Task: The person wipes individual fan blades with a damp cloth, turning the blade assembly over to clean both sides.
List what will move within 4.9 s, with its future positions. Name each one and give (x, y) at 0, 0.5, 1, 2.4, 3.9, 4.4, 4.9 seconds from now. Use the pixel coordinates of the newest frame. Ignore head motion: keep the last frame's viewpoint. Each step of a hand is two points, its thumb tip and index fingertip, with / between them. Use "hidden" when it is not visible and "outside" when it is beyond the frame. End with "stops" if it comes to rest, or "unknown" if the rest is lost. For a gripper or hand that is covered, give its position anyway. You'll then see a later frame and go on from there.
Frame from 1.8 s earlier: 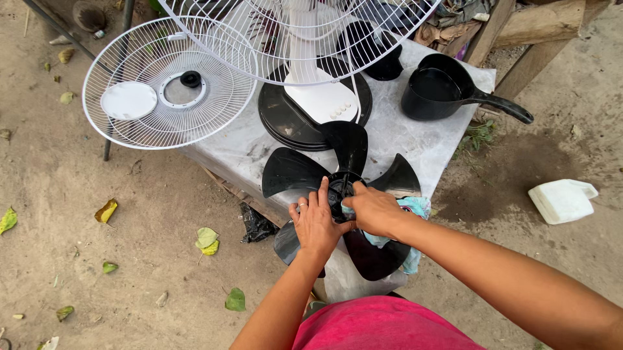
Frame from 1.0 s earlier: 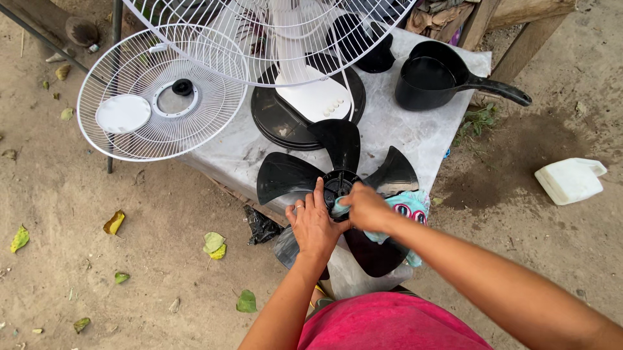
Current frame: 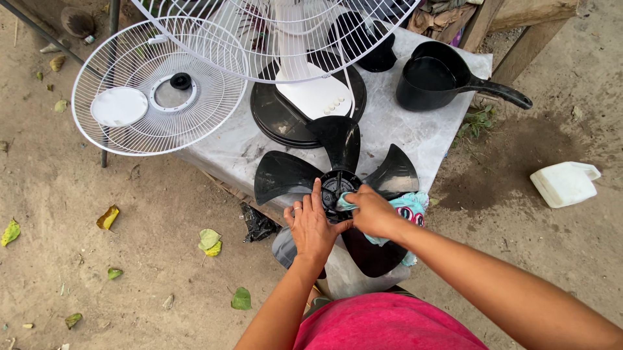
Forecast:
black five-blade fan propeller: (338, 194) (338, 195) (348, 199) (344, 202) (350, 200) stops
light blue patterned cloth: (405, 214) (399, 213) (408, 212) (387, 218) (406, 196) (396, 189) (408, 196)
left hand: (353, 227)/(314, 179) (344, 225)/(312, 181) (360, 228)/(325, 182) (367, 231)/(323, 185) (357, 158)/(365, 160) (357, 147)/(364, 145) (345, 158)/(344, 156)
right hand: (356, 212)/(345, 199) (342, 230)/(332, 221) (364, 225)/(354, 216) (365, 194)/(345, 184) (433, 204)/(425, 183) (417, 180)/(417, 175) (449, 144)/(445, 146)

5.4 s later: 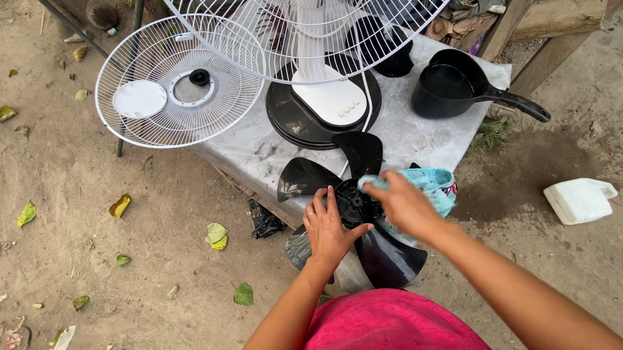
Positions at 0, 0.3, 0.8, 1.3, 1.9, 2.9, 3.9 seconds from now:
light blue patterned cloth: (424, 194) (421, 196) (421, 199) (421, 194) (422, 195) (422, 190) (414, 206)
right hand: (386, 203)/(362, 184) (367, 219)/(359, 195) (369, 224)/(356, 201) (370, 199)/(354, 195) (369, 195)/(358, 188) (357, 194)/(358, 189) (373, 192)/(362, 195)

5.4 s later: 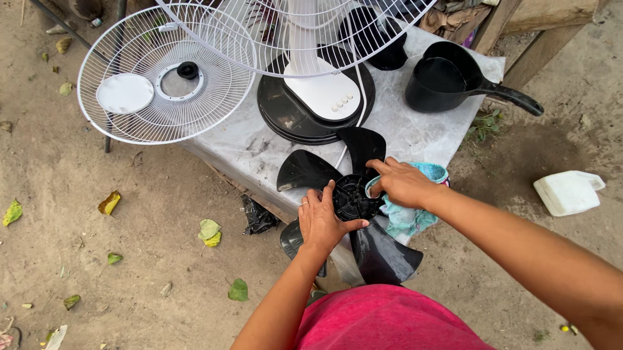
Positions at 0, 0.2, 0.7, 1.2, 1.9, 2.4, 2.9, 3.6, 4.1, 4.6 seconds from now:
black five-blade fan propeller: (355, 198) (356, 199) (355, 198) (354, 199) (351, 200) (351, 204) (358, 205) (350, 210) (351, 202) (352, 202)
light blue patterned cloth: (411, 204) (411, 200) (409, 204) (409, 206) (416, 190) (417, 224) (387, 247) (405, 240) (426, 210) (430, 203)
left hand: (368, 227)/(329, 181) (368, 227)/(330, 181) (368, 226)/(329, 181) (367, 226)/(330, 180) (368, 227)/(329, 180) (368, 229)/(318, 190) (352, 187)/(348, 178) (339, 190)/(334, 184) (337, 188)/(329, 179) (331, 192)/(325, 187)
right hand: (394, 193)/(375, 200) (387, 193)/(371, 199) (398, 185)/(370, 189) (395, 184)/(366, 182) (370, 198)/(371, 190) (422, 197)/(412, 180) (375, 220)/(375, 196) (374, 226)/(367, 192) (377, 213)/(369, 182) (371, 207)/(359, 182)

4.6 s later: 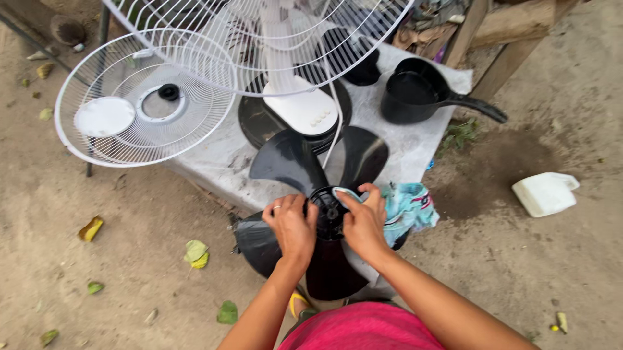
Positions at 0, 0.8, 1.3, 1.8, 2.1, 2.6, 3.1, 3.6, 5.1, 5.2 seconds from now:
light blue patterned cloth: (405, 209) (393, 218) (398, 216) (398, 209) (398, 207) (376, 218) (390, 202) (385, 210) (391, 208) (386, 214)
left hand: (312, 204)/(305, 200) (317, 209)/(312, 208) (358, 233)/(311, 193) (353, 236)/(311, 195) stops
right hand: (351, 216)/(338, 193) (377, 198)/(373, 169) (369, 217)/(351, 209) (361, 217)/(357, 207) (358, 216)/(357, 209) (361, 196)/(342, 196) (345, 206)/(340, 201) (352, 212)/(333, 208) (356, 217)/(352, 213) (364, 211)/(349, 209)

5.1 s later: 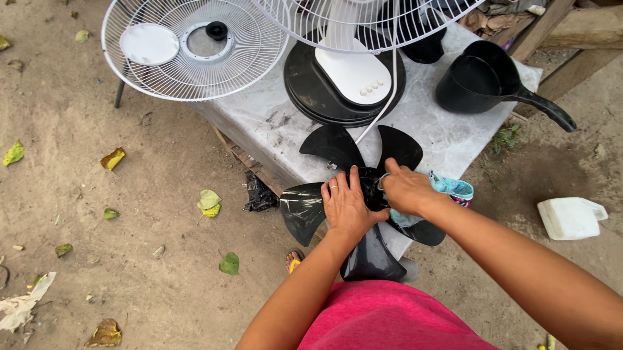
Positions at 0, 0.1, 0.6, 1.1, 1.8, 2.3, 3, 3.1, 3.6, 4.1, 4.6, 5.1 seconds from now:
light blue patterned cloth: (435, 197) (428, 202) (442, 198) (417, 201) (413, 201) (427, 203) (440, 194) (441, 195) (437, 204) (441, 192) (436, 196) (424, 204)
right hand: (394, 198)/(390, 193) (406, 194)/(389, 188) (393, 207)/(396, 203) (410, 180)/(386, 176) (410, 186)/(391, 178) (412, 200)/(386, 196) (394, 211)/(380, 195) (394, 211)/(380, 193) (420, 208)/(394, 203) (394, 216)/(398, 215) (405, 211)/(383, 204) (420, 195)/(396, 189)

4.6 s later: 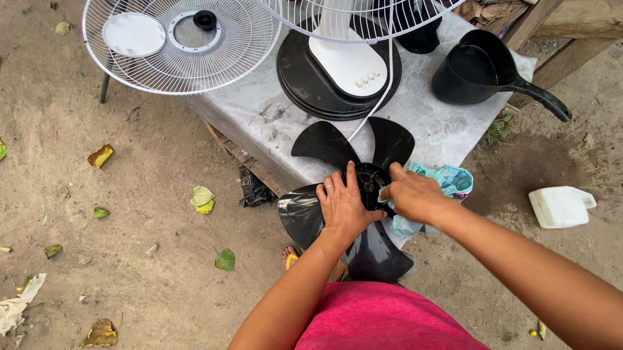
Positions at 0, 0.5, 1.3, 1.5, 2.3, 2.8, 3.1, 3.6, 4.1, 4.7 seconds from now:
black five-blade fan propeller: (365, 188) (366, 188) (364, 187) (364, 186) (361, 195) (344, 188) (342, 171) (360, 176) (368, 177) (373, 180)
light blue patterned cloth: (433, 192) (421, 199) (429, 190) (436, 189) (441, 186) (461, 182) (481, 195) (438, 209) (417, 205) (413, 218)
left hand: (382, 218)/(347, 161) (383, 217)/(348, 161) (381, 218)/(347, 160) (382, 217)/(346, 160) (363, 173)/(354, 164) (352, 166)/(341, 154) (342, 146)/(328, 139) (363, 150)/(344, 144) (376, 148)/(353, 140) (383, 153)/(362, 146)
right hand: (402, 207)/(379, 200) (417, 190)/(392, 184) (377, 201)/(387, 194) (385, 198)/(388, 191) (383, 204)/(386, 204) (485, 154)/(494, 146) (497, 150)/(508, 142) (434, 172)/(438, 160) (391, 191)/(385, 164) (402, 181)/(397, 166)

